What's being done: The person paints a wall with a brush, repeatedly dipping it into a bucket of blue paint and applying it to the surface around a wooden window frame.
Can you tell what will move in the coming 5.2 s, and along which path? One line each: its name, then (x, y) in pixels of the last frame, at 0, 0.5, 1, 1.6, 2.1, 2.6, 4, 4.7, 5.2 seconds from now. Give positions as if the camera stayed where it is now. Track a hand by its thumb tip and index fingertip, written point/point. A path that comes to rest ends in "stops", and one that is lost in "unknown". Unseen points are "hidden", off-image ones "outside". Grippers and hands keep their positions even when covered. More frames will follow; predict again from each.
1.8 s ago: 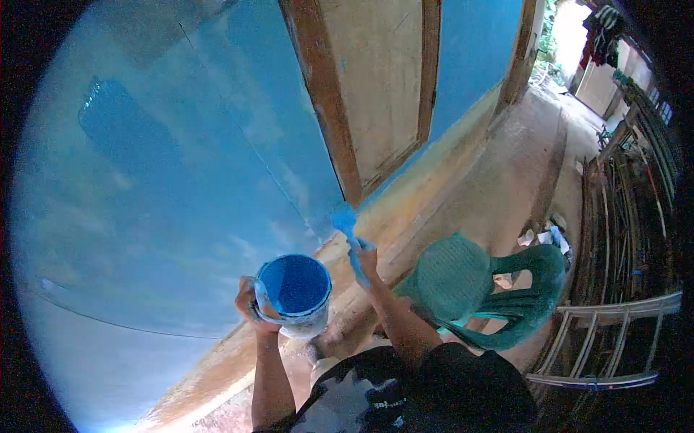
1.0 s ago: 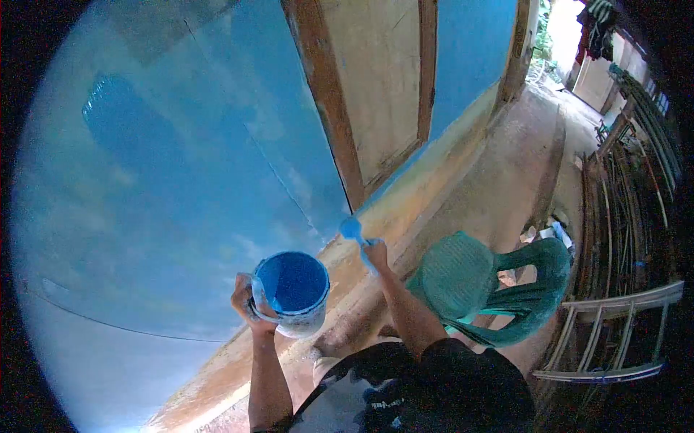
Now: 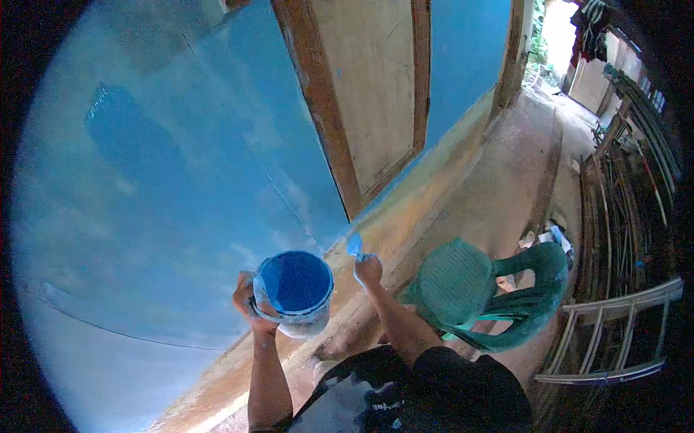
bucket of blue paint: (295, 291) (275, 294) (259, 302) (265, 301) (254, 310) (247, 313) (234, 288) (231, 268) (257, 257)
paintbrush: (357, 249) (358, 248) (294, 156) (302, 202) (332, 248) (296, 169) hidden (260, 234) (286, 115)
left hand: (268, 293)/(258, 284) (242, 294)/(240, 298) (223, 305)/(227, 306) (228, 305)/(228, 304) (215, 314)/(218, 318) (215, 321)/(220, 316) (220, 321)/(222, 316) (207, 293)/(208, 297) (224, 271)/(211, 258)
right hand: (359, 253)/(361, 264) (357, 259)/(358, 262) (309, 190)/(318, 169) (314, 221)/(320, 218) (335, 262)/(342, 261) (312, 202)/(319, 190) (265, 265)/(267, 258) (299, 228)/(295, 209) (312, 131)/(324, 115)

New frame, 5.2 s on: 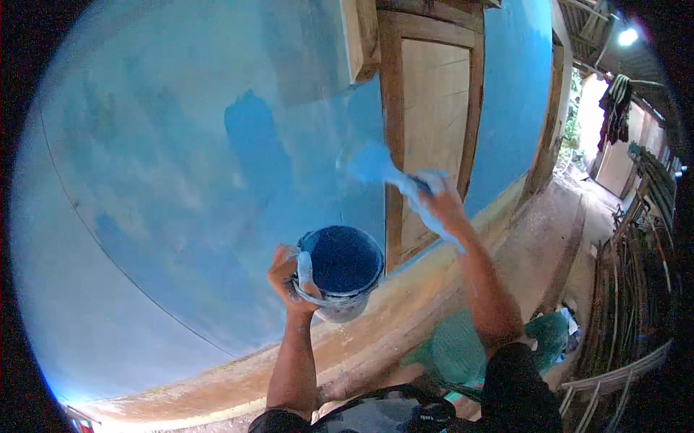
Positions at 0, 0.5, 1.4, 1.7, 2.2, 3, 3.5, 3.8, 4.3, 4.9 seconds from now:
bucket of blue paint: (340, 271) (329, 284) (337, 290) (338, 292) (343, 290) (344, 292) (343, 294) (344, 292) (346, 291) (348, 284)
paintbrush: (388, 173) (387, 230) (393, 171) (387, 211) (390, 217) (397, 226) (399, 240) (394, 215) (396, 204) (400, 159)
left hand: (311, 274)/(297, 262) (296, 286)/(284, 279) (313, 291)/(298, 278) (311, 290)/(299, 282) (316, 291)/(308, 286) (316, 292)/(300, 280) (318, 289)/(307, 285) (310, 285)/(299, 283) (313, 287)/(299, 275) (321, 280)/(312, 272)
right hand: (406, 190)/(412, 181) (393, 247)/(400, 239) (398, 202)/(407, 200) (396, 233)/(401, 230) (398, 236)/(403, 236) (400, 246)/(407, 240) (403, 252)/(407, 253) (398, 235)/(402, 231) (405, 227)/(407, 222) (405, 185)/(413, 179)

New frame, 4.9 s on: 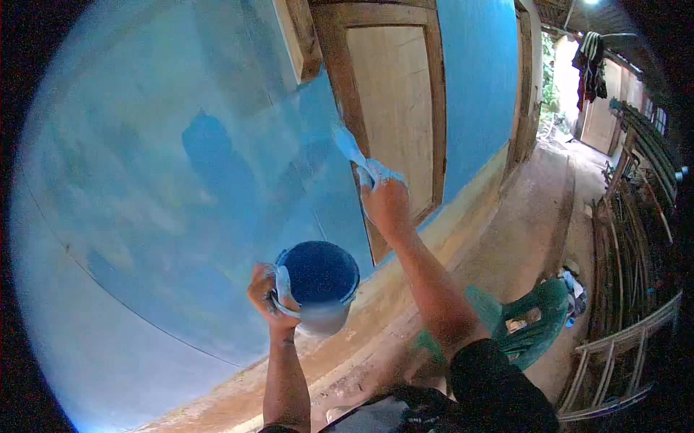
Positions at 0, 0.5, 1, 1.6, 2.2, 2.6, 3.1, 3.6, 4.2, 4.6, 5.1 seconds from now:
bucket of blue paint: (318, 284) (316, 278) (318, 269) (323, 261) (317, 244) (316, 243) (298, 252) (310, 236) (336, 198) (342, 191) (333, 182)
paintbrush: (355, 153) (355, 131) (353, 128) (354, 141) (347, 96) (356, 76) (330, 156) (366, 74) (360, 85) (362, 98) (353, 63)
left hand: (291, 282)/(281, 276) (288, 281)/(273, 268) (285, 262)/(281, 264) (287, 253)/(280, 251) (278, 242)/(261, 231) (281, 244)/(262, 230) (262, 251)/(247, 245) (275, 234)/(263, 220) (296, 191)/(279, 184) (301, 178)/(282, 176) (291, 176)/(268, 165)
right hand: (363, 178)/(371, 170) (365, 153)/(374, 155) (365, 149)/(373, 152) (367, 165)/(373, 167) (360, 117)/(368, 117) (375, 93)/(378, 94) (348, 183)/(356, 180) (385, 96)/(389, 93) (376, 104)/(383, 109) (380, 104)/(385, 105) (371, 72)/(371, 73)

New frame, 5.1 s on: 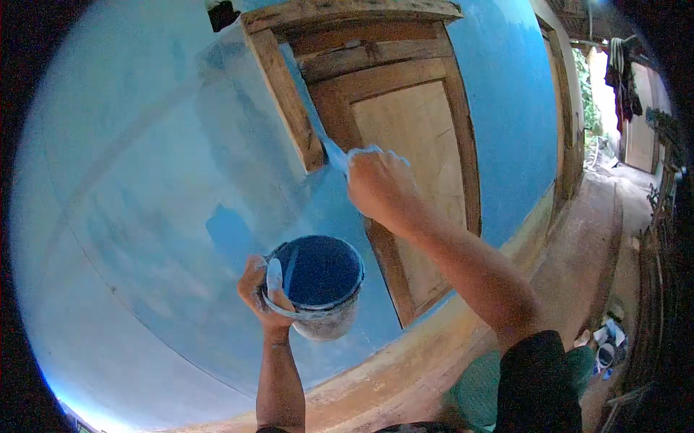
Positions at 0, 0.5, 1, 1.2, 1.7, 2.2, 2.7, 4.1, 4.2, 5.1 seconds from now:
bucket of blue paint: (317, 284) (305, 303) (266, 324) (252, 312) (197, 289) (208, 320) (223, 343) (250, 372) (253, 371) (257, 381)
paintbrush: (338, 158) (341, 187) (251, 136) (209, 74) (295, 181) (330, 250) (325, 240) (386, 292) (367, 266) (391, 302)
left hand: (278, 279)/(259, 268) (263, 298)/(252, 292) (233, 314)/(228, 314) (218, 298)/(211, 296) (162, 266)/(155, 263) (175, 302)/(165, 295) (191, 325)/(182, 320) (224, 362)/(217, 359) (228, 360)/(220, 358) (226, 379)/(236, 383)
right hand: (356, 166)/(359, 165) (361, 220)/(367, 221) (272, 159)/(281, 148) (232, 87)/(243, 83) (311, 185)/(312, 177) (344, 277)/(347, 278) (336, 273)/(342, 273) (390, 306)/(404, 300) (372, 285)/(386, 283) (399, 307)/(402, 308)

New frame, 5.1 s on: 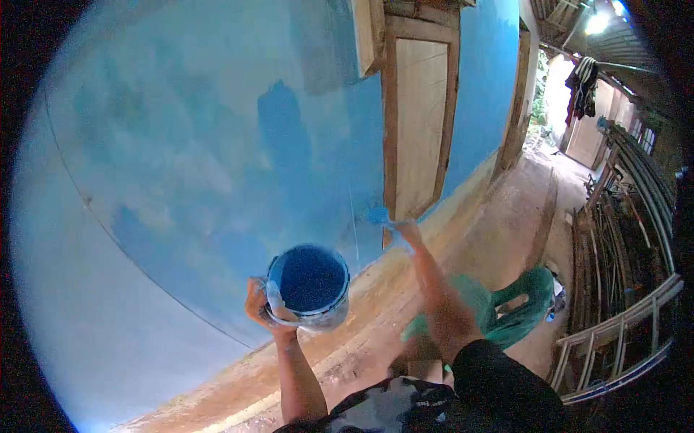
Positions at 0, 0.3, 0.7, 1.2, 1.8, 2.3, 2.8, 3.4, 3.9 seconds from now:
bucket of blue paint: (310, 286) (308, 300) (331, 328) (320, 335) (306, 327) (303, 328) (292, 333) stops
paintbrush: (383, 219) (358, 251) (378, 273) (360, 289) (320, 330) (298, 344) (292, 344) (300, 336) (320, 332)
left hand: (273, 293)/(275, 300) (276, 310)/(276, 318) (288, 342)/(295, 329) (286, 331)/(305, 318) (268, 335)/(282, 319) (265, 341)/(281, 321) (254, 346)/(268, 324) (248, 345)/(263, 323) (259, 341)/(272, 323)
right hand: (391, 222)/(392, 224) (372, 267)/(374, 271) (366, 316)/(374, 314) (347, 331)/(355, 324) (351, 346)/(363, 333) (314, 345)/(313, 338) (298, 347)/(299, 339) (318, 343)/(325, 326) (347, 344)/(347, 328)

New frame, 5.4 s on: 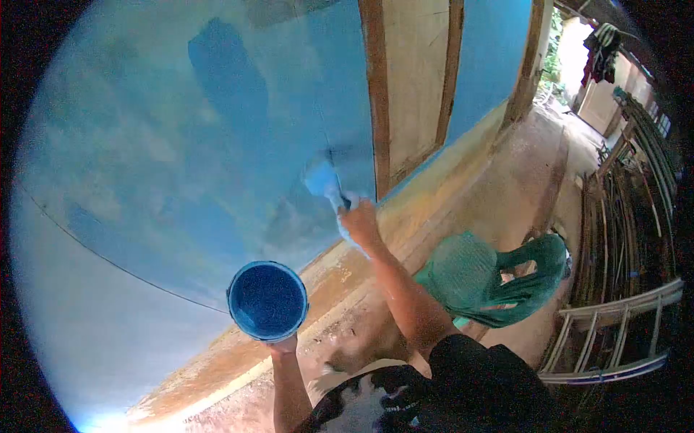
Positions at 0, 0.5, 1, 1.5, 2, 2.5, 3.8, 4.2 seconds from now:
bucket of blue paint: (267, 301) (270, 307) (269, 306) (269, 305) (268, 304) (273, 302) (244, 313) hidden
paintbrush: (329, 187) (355, 235) (356, 222) (354, 213) (360, 221) (339, 208) (258, 304) (232, 337)
right hand: (337, 207)/(343, 203) (356, 241)/(360, 250) (357, 233)/(360, 225) (358, 232)/(364, 229) (363, 236)/(366, 238) (347, 223)/(354, 219) (296, 304)/(286, 283) (243, 336)/(243, 330)

